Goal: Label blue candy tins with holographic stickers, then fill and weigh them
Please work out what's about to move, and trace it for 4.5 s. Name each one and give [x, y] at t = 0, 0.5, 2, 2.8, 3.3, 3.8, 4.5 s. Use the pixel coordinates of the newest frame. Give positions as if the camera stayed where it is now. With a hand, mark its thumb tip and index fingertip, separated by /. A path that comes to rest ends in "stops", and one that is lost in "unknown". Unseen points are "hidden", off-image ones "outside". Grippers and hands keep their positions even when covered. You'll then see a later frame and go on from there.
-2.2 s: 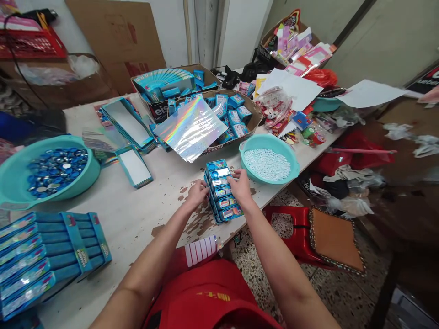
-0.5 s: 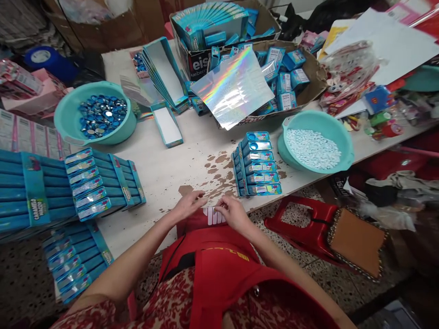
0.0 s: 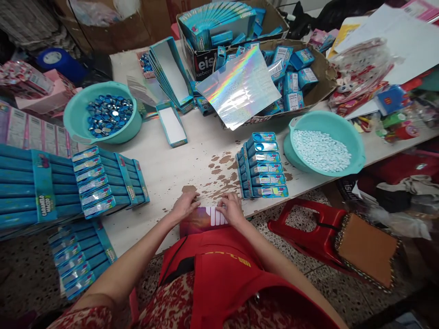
display pack of blue candy tins: [266, 165] [266, 165] [266, 165] [266, 165] [266, 165] [264, 163] [58, 182]
left hand: [199, 203]/[201, 196] [223, 212]/[224, 213] [196, 212]/[196, 211] [195, 204]/[197, 205] [241, 175]/[240, 181] [252, 142]/[253, 137] [192, 210]/[192, 208]
right hand: [217, 207]/[219, 207] [227, 210]/[227, 214] [226, 204]/[224, 198] [203, 216]/[203, 218] [253, 172]/[250, 173] [268, 142]/[270, 140] [217, 190]/[212, 184]

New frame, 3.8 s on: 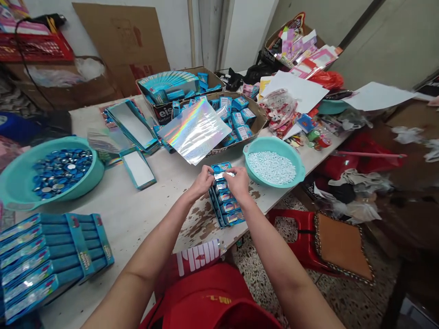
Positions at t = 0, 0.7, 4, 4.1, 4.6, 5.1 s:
display pack of blue candy tins: [226, 194] outside stops
left hand: [213, 176]/[214, 172] [166, 262]/[167, 259] unknown
right hand: [226, 174]/[228, 172] [187, 232]/[181, 227] [116, 237]/[118, 234] [153, 246]/[152, 244] [170, 270]/[165, 258] [170, 267]/[169, 269]

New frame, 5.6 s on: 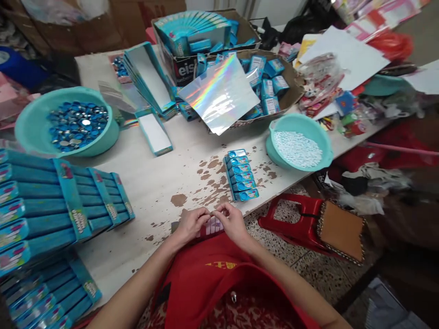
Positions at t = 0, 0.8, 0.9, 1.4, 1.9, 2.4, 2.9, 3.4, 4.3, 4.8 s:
left hand: [209, 216]/[209, 222] [233, 195]/[232, 189] [236, 200]/[236, 195] [201, 214]/[200, 208] [179, 225]/[176, 224] [178, 222]/[178, 222] [206, 215]/[204, 223] [238, 185]/[237, 182] [175, 235]/[171, 234] [176, 227]/[174, 233]
right hand: [214, 211]/[216, 215] [255, 189]/[259, 186] [252, 190]/[256, 186] [228, 205]/[225, 199] [186, 227]/[180, 222] [181, 226]/[181, 228] [210, 207]/[212, 210] [249, 182]/[249, 185] [188, 221]/[184, 215] [177, 233]/[176, 232]

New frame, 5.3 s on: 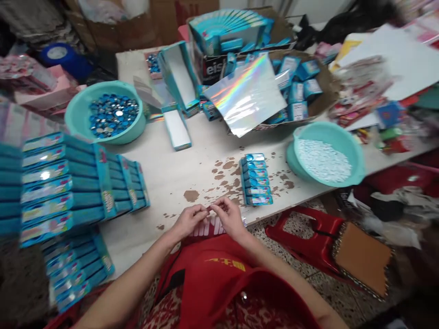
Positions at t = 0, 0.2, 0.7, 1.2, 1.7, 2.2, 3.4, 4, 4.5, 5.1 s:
holographic sticker sheet: [207, 228] [207, 228] [207, 228] [207, 228] [216, 223] [213, 220] [228, 250] [241, 250] [260, 265] [259, 265]
left hand: [208, 211]/[207, 213] [234, 197]/[230, 204] [253, 179]/[252, 174] [256, 198]/[254, 180] [216, 217]/[211, 222] [210, 208]/[205, 213] [246, 247]/[246, 234] [235, 256]/[226, 237] [247, 279]/[240, 249] [238, 257]/[237, 256]
right hand: [213, 204]/[215, 207] [243, 191]/[243, 194] [263, 178]/[263, 179] [264, 177]/[268, 175] [243, 227]/[245, 219] [237, 226]/[242, 224] [257, 248]/[253, 246] [288, 262]/[293, 243] [303, 295]/[301, 278] [315, 294]/[311, 291]

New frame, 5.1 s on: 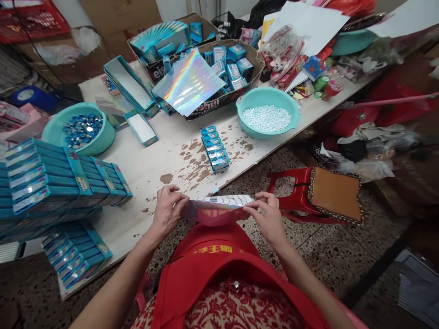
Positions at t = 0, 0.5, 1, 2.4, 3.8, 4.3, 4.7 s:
holographic sticker sheet: [217, 207] [219, 203] [224, 205] [186, 193] [185, 187] [185, 187] [181, 193]
left hand: [187, 197]/[189, 199] [231, 198]/[231, 194] [219, 191]/[218, 193] [199, 181]/[200, 186] [203, 143]/[204, 139] [201, 160]/[203, 159] [194, 183]/[194, 188]
right hand: [246, 204]/[248, 206] [245, 197]/[240, 195] [240, 190]/[234, 192] [206, 183]/[202, 178] [213, 140]/[214, 141] [220, 136]/[221, 132] [197, 182]/[195, 179]

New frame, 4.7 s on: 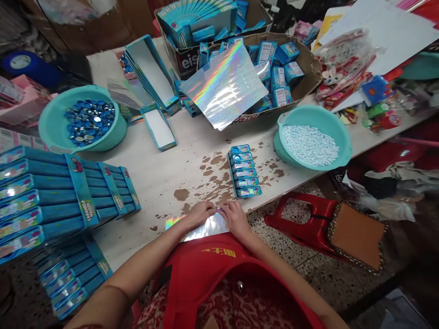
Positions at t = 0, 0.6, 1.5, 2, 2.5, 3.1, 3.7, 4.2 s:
holographic sticker sheet: [202, 226] [205, 224] [211, 216] [211, 216] [211, 216] [196, 227] [204, 224] [204, 224]
left hand: [216, 211]/[214, 216] [214, 209]/[213, 213] [233, 190]/[232, 194] unknown
right hand: [220, 211]/[217, 206] [223, 216]/[217, 207] [239, 185]/[241, 187] [243, 155]/[244, 156] [247, 153]/[250, 150] [215, 212]/[212, 206] [233, 201]/[236, 204] [240, 149]/[241, 151]

